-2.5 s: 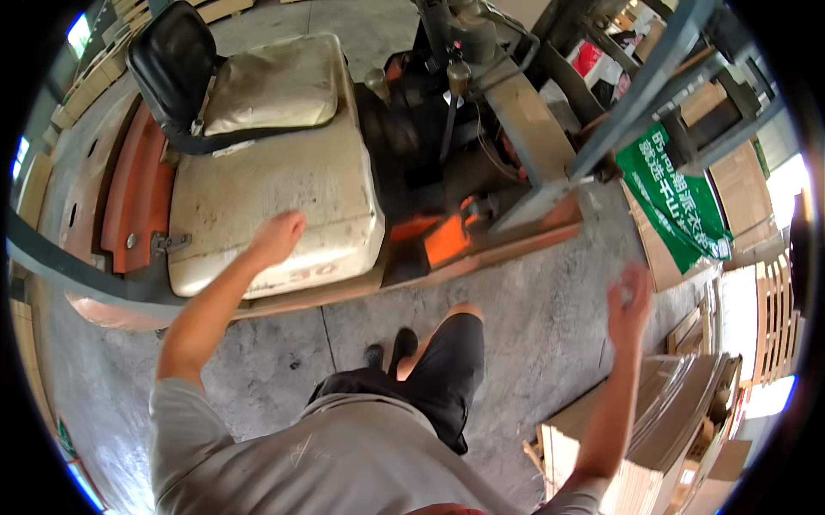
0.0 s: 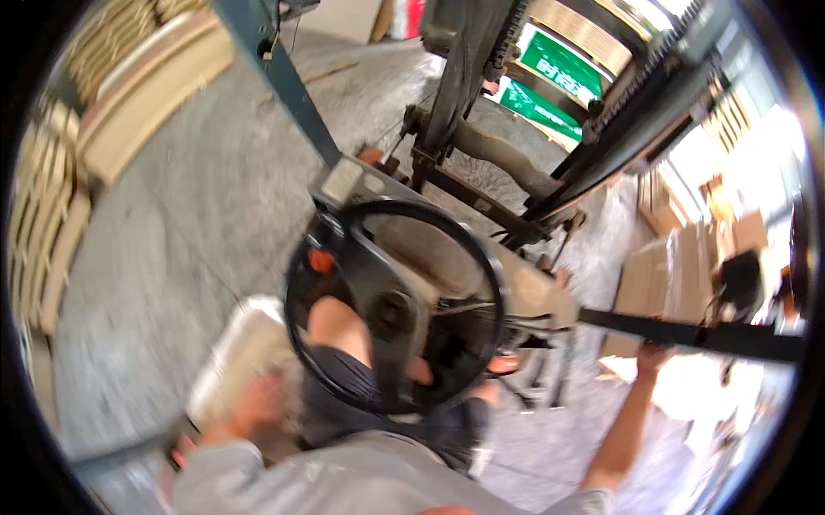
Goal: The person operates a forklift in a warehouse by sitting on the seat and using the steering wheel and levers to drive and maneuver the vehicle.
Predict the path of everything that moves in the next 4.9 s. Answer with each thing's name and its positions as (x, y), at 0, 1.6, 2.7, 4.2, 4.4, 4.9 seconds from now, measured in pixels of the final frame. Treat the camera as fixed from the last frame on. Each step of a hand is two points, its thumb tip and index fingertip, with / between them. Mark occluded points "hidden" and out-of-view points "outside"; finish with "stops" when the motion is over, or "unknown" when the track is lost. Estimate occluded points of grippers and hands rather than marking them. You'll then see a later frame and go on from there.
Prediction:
black steering wheel: (394, 309) (394, 309) (394, 309) (404, 288) (411, 284) (427, 268)
bent hydraulic lift lever: hidden (555, 362) (555, 362) (555, 362) (555, 362) (566, 333)
forward-reverse gear lever: hidden (489, 424) (475, 416) (498, 387) (504, 375) (513, 390)
metal parking brake handle: hidden (349, 225) (310, 212) hidden hidden (366, 150)
orange forklift: (419, 283) (419, 283) (419, 283) (430, 275) stops
left hand: (281, 400)/(289, 378) (279, 417)/(283, 401) (304, 175)/(315, 169) (422, 178)/(417, 163) (472, 196)/(465, 160) (457, 398)/(458, 390)
right hand: (665, 347)/(655, 338) (500, 425)/(500, 429) (485, 411)/(479, 422) (505, 389)/(497, 398) (522, 361)/(515, 371) (564, 326)/(587, 306)

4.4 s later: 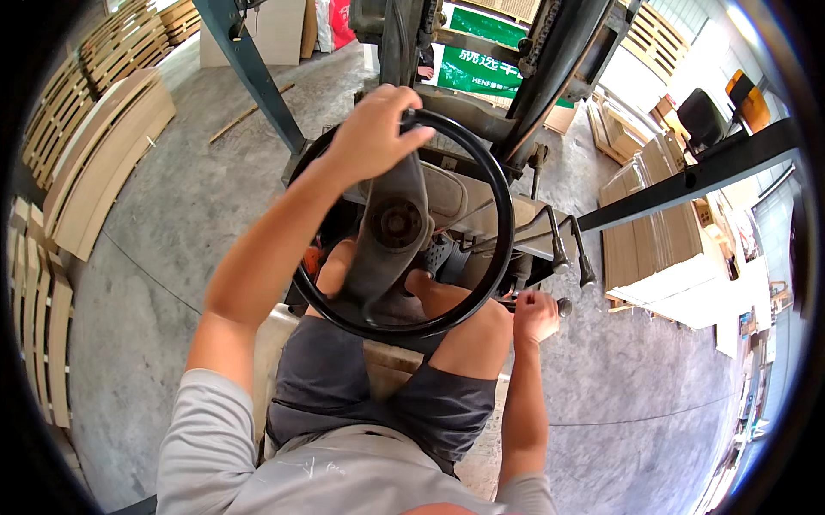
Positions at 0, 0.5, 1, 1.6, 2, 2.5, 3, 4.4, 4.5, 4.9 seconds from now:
bent hydraulic lift lever: (558, 250) (555, 230) (544, 254) (552, 232) (553, 230) (555, 224) (557, 237) stops
bent hydraulic tilt lever: (584, 265) (584, 265) (584, 265) (584, 265) (584, 265) (584, 265) (579, 243) (585, 262) stops
forward-reverse gear lever: (518, 309) (533, 320) (533, 320) (533, 320) (533, 320) (533, 320) (533, 320) (526, 320) (513, 348) (511, 400)
orange forklift: (419, 257) (409, 256) (406, 256) (406, 250) (407, 248) (404, 245) (402, 245) (412, 259) (412, 259) (405, 252)
left hand: (427, 129)/(412, 105) (480, 321)/(478, 311) (313, 193)/(308, 191) (493, 147)/(492, 139) (486, 136)/(482, 127) (460, 120)/(456, 109) (454, 116)/(446, 105) (439, 107)/(433, 98) (433, 111)/(429, 101) (428, 109)/(422, 99)
right hand: (530, 291)/(528, 303) (552, 232)/(566, 209) (543, 272)/(549, 249) (556, 242)/(558, 220) (555, 241)/(557, 222) (556, 233)/(559, 215) (590, 242)/(593, 241) (524, 316)/(535, 321) (516, 343)/(526, 351) (557, 287)/(580, 275)

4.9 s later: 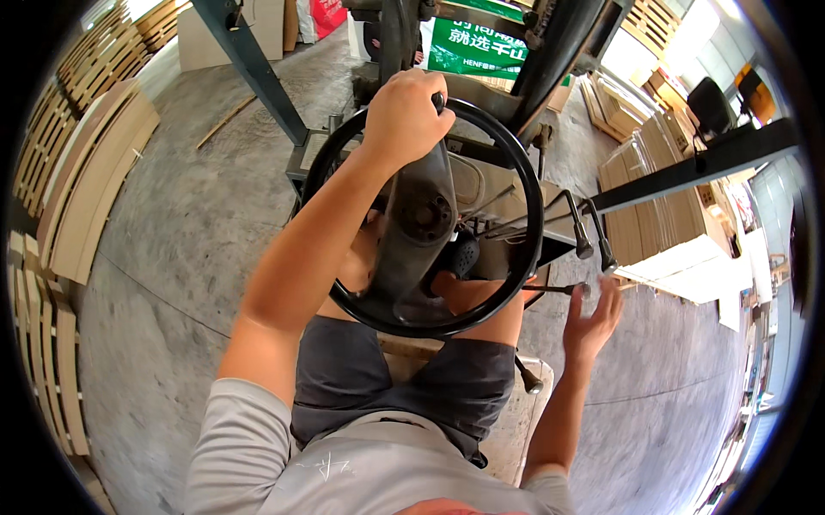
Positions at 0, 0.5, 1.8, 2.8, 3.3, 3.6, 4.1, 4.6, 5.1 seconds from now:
black steering wheel: (423, 216) (421, 222) (421, 260) (422, 253) (432, 268) (439, 278) (426, 285) (417, 278) (426, 284)
bent hydraulic lift lever: (580, 236) (578, 225) (577, 256) (579, 253) (585, 250) (585, 264) (591, 277) stops
forward-reverse gear lever: (528, 379) (528, 379) (528, 379) (528, 379) (528, 379) (528, 379) (528, 379) (523, 397) (539, 305)
orange forklift: (419, 251) (412, 253) (405, 280) (405, 273) (405, 284) (412, 300) (464, 328) (483, 319) (450, 316)
left hand: (445, 105)/(438, 95) (377, 128)/(371, 118) (378, 369)/(381, 368) (470, 378)/(480, 366) (518, 383)/(513, 378) (521, 378)/(519, 374) (327, 363)/(333, 367) (301, 310)/(303, 315) (312, 307)/(314, 309)
right hand: (578, 286)/(601, 274) (580, 229)/(578, 218) (578, 271)/(578, 254) (579, 268)/(580, 253) (594, 264)/(592, 249) (588, 270)/(587, 253) (551, 377)/(562, 363) (530, 403)/(531, 412) (551, 310)/(551, 326)

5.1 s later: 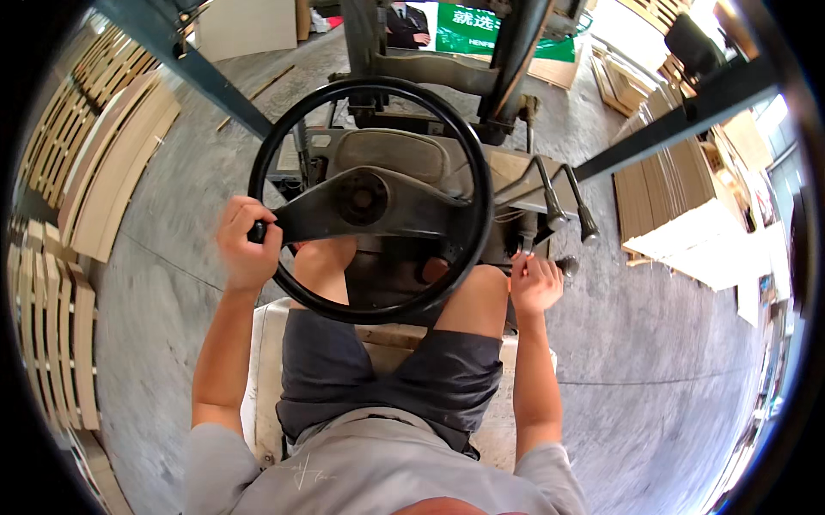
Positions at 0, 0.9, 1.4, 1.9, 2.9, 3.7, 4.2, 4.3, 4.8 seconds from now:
black steering wheel: (369, 200) (357, 193) (393, 192) (395, 186) (381, 146) (367, 112) (372, 101) (375, 99) (385, 80)
bent hydraulic lift lever: (552, 206) (555, 185) (561, 188) (559, 186) (562, 173) (552, 144) (546, 127) (543, 129) (537, 113)
bent hydraulic tilt lever: (585, 220) (585, 220) (585, 220) (585, 220) (578, 170) (552, 112) (558, 118) stops
forward-reverse gear lever: (531, 264) (589, 289) stops
orange forklift: (400, 238) (357, 227) (373, 226) (365, 217) (362, 177) (361, 153) (367, 143) (369, 140) (378, 119)
left hand: (268, 218)/(266, 216) (334, 308)/(330, 304) (488, 279)/(485, 270) (388, 80)/(386, 74) (350, 66)/(345, 60) (309, 152)/(306, 141) (321, 154)/(320, 145) (323, 152)/(321, 142) (337, 132)/(335, 119)
right hand: (525, 252)/(526, 269) (555, 195)/(559, 181) (559, 196)/(563, 180) (557, 194)/(562, 179) (582, 164)/(587, 164) (553, 113)/(555, 102) (550, 134)/(552, 122) (545, 143)/(547, 128) (542, 124)/(545, 110)

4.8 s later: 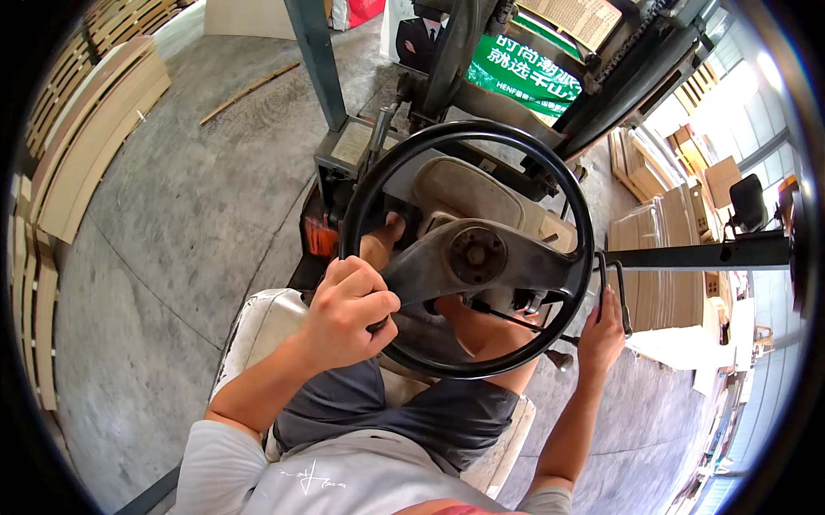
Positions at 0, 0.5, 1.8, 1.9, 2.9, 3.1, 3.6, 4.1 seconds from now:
black steering wheel: (470, 251) (496, 187) (516, 89) (517, 88) (520, 53) (530, 16) (530, 16) (522, 57)
bent hydraulic lift lever: (601, 290) (615, 253) hidden hidden hidden hidden hidden hidden
bent hydraulic tilt lever: (624, 309) (624, 309) (614, 125) (613, 124) (602, 115) (611, 123) (604, 127) (603, 105)
orange forklift: (432, 270) (454, 215) (488, 121) (489, 120) (500, 90) (496, 131) (495, 127) (505, 93)
left hand: (385, 313)/(390, 306) (427, 242)/(432, 231) (501, 151)/(501, 142) (502, 149)/(501, 140) (503, 95)/(524, 81) (535, 18)/(532, 12) (521, 15)/(519, 14) (508, 105)/(517, 97)
right hand: (599, 302)/(608, 284) (613, 268)/(624, 259) (613, 135)/(618, 132) (612, 135)/(617, 131) (601, 124)/(607, 120) (600, 126)/(608, 125) (602, 137)/(619, 135) (601, 108)/(606, 106)

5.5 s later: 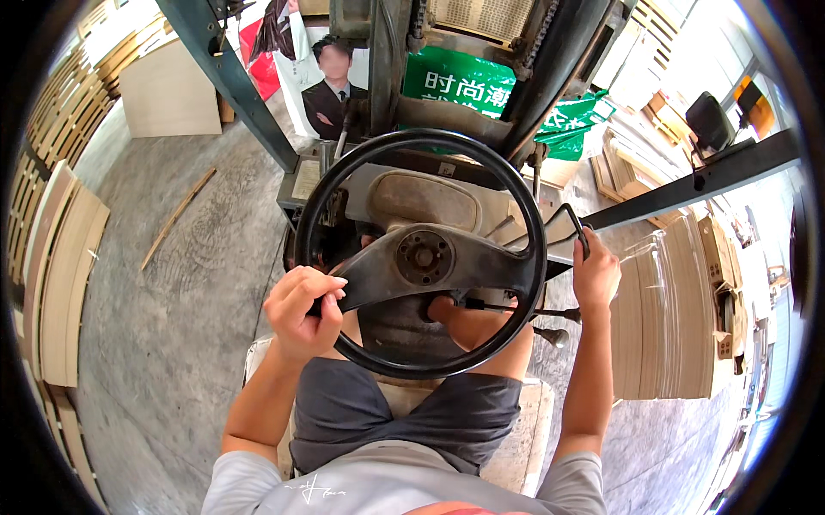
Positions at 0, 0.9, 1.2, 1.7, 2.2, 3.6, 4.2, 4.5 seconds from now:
black steering wheel: (421, 254) (424, 225) (424, 217) (431, 204) (427, 204) (429, 196) (436, 157) (435, 150)
bent hydraulic tilt lever: (581, 239) (582, 209) (577, 217) (572, 212) (596, 243) (572, 185) (563, 175) (561, 169)
orange forklift: (415, 283) (419, 257) (419, 251) (430, 235) (428, 234) (427, 227) (435, 188) (437, 178)
left hand: (322, 284)/(335, 278) (332, 259)/(344, 251) (333, 255)/(345, 247) (334, 237)/(348, 231) (327, 241)/(339, 232) (344, 238)/(356, 233) (347, 173)/(357, 166) (347, 164)/(357, 157)
right hand: (579, 239)/(585, 227) (578, 206)/(582, 196) (574, 214)/(579, 204) (568, 211)/(575, 199) (557, 250)/(566, 233) (569, 182)/(574, 174) (562, 177)/(567, 166) (559, 171)/(564, 160)

